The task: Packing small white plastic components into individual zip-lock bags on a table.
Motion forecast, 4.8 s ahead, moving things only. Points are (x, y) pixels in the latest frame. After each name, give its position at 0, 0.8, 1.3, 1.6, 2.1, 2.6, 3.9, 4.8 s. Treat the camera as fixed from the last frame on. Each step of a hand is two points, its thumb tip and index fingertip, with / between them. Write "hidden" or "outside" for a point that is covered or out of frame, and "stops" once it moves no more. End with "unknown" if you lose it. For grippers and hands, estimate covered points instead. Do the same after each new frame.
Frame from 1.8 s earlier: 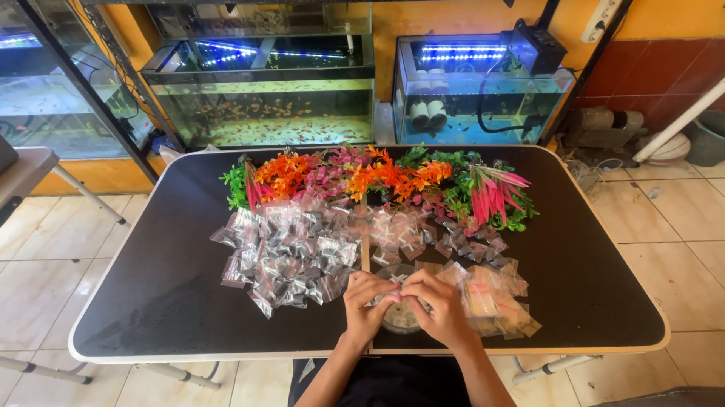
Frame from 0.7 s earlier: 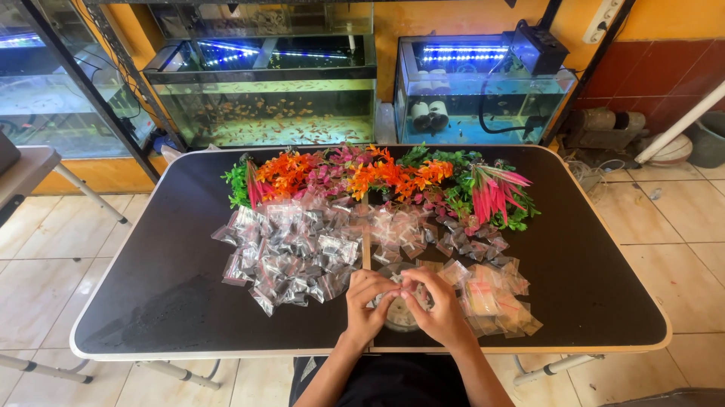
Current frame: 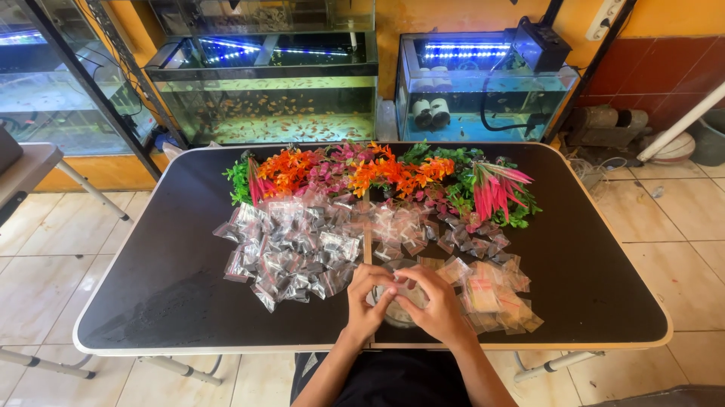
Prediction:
right hand: (394, 296)/(396, 273) (395, 293)/(395, 288) (399, 296)/(396, 291) (395, 294)/(396, 293) (398, 292)/(398, 291) (396, 296)/(399, 296) (407, 287)/(408, 290) (402, 292)/(407, 286)

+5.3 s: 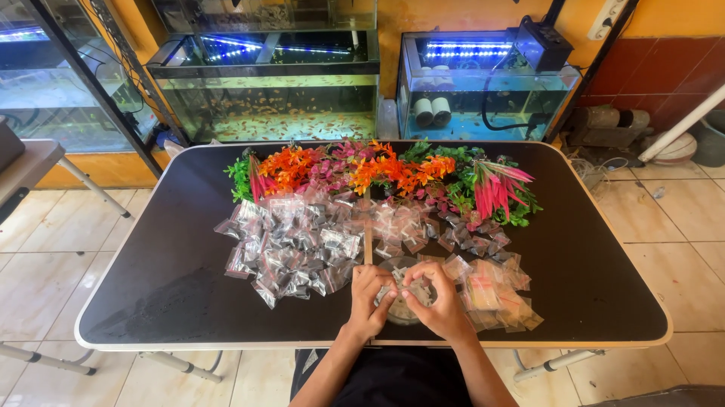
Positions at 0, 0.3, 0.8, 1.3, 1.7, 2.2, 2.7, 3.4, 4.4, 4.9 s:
small clear zip-lock bag: (398, 280) (400, 279) (403, 279) (426, 270) (407, 223) hidden hidden hidden hidden hidden
left hand: (395, 290)/(397, 292) (392, 288)/(395, 290) (392, 286)/(394, 287) (409, 297)/(405, 283) stops
right hand: (406, 291)/(413, 281) (411, 290)/(419, 283) (412, 288)/(422, 283) (436, 275)/(436, 270) (425, 230)/(427, 211) (463, 290)/(468, 267) (475, 293)/(470, 292) (503, 285)/(492, 267) (500, 263)/(502, 264) (493, 271)/(518, 284)

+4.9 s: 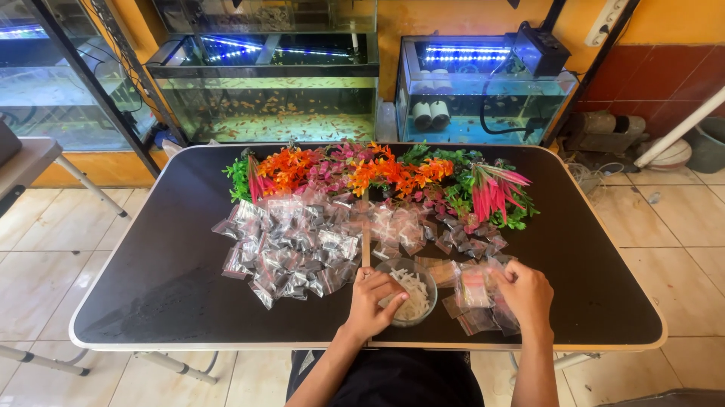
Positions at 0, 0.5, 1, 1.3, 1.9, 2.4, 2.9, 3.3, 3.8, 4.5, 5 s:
small clear zip-lock bag: (500, 269) (499, 265) (489, 265) (466, 267) (393, 282) (395, 281) (400, 278) (399, 284) (400, 284) (397, 287) (396, 281)
left hand: (408, 293)/(405, 299) (408, 292)/(404, 299) (408, 295)/(408, 299) (400, 305)/(408, 292) (392, 283)/(395, 283) (399, 289)/(391, 268) (395, 282)/(398, 282) (397, 284)/(399, 287) (399, 292)/(399, 286) (405, 297)/(396, 292) (395, 284)/(398, 282)
right hand: (491, 273)/(516, 286) (506, 262)/(513, 284) (496, 256)/(490, 254) (458, 266)/(459, 249) (394, 292)/(397, 292) (396, 286)/(396, 287) (400, 287)/(401, 280) (398, 292)/(402, 287) (401, 291)/(403, 290) (397, 296)/(397, 280) (404, 292)/(397, 283)

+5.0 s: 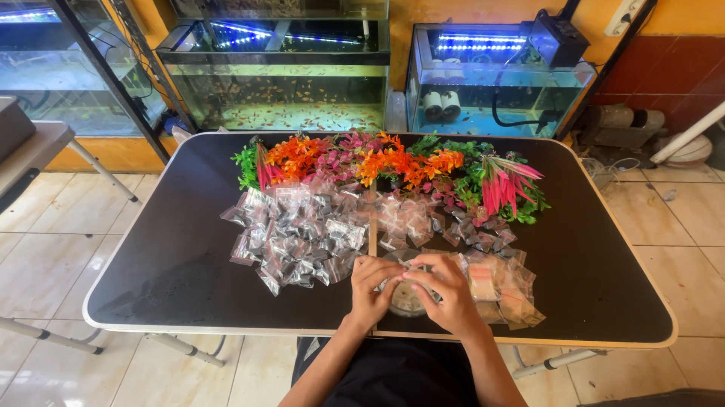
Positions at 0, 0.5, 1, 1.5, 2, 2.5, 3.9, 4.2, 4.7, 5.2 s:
left hand: (404, 274)/(407, 273) (404, 277)/(394, 274) (411, 283)/(406, 279) (412, 282)/(407, 275) (405, 276)/(406, 272) (401, 274)/(395, 272) (404, 273)/(396, 273) (406, 272)/(398, 272) (392, 264)/(397, 264) (399, 268)/(394, 270)
right hand: (412, 282)/(405, 274) (411, 279)/(408, 278) (416, 282)/(407, 283) (412, 281)/(414, 283) (406, 279)/(407, 269) (402, 279)/(405, 262) (406, 287)/(402, 282) (420, 272)/(420, 270) (406, 295)/(399, 285) (405, 291)/(399, 284)

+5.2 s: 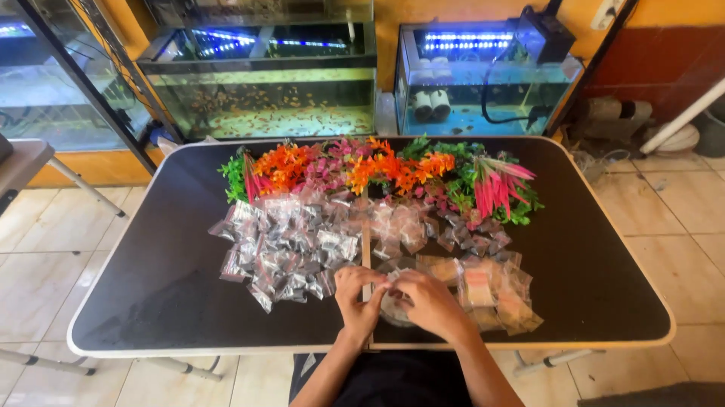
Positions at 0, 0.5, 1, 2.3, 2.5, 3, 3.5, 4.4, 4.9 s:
left hand: (389, 282)/(385, 284) (386, 279)/(386, 277) (381, 277)/(389, 272) (396, 290)/(395, 287) (397, 292)/(396, 286) (396, 295)/(395, 283) (402, 295)/(397, 287) (399, 291)/(398, 287) (397, 290)/(396, 285)
right hand: (397, 302)/(390, 296) (406, 290)/(403, 286) (406, 286)/(401, 282) (406, 293)/(398, 290) (408, 289)/(399, 285) (405, 289)/(399, 282) (401, 292)/(393, 287) (404, 294)/(398, 293) (406, 290)/(399, 290)

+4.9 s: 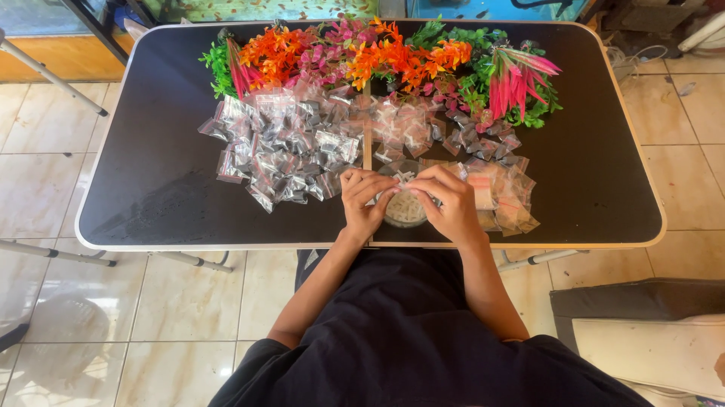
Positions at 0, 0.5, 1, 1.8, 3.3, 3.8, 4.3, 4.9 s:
small clear zip-lock bag: (402, 184) (402, 184) (403, 188) (400, 186) (386, 186) (394, 186) (387, 189) (393, 188)
right hand: (411, 186)/(403, 186) (410, 187)/(402, 187) (410, 186)/(400, 189) (400, 191)/(401, 190) (425, 213)/(386, 183) unknown

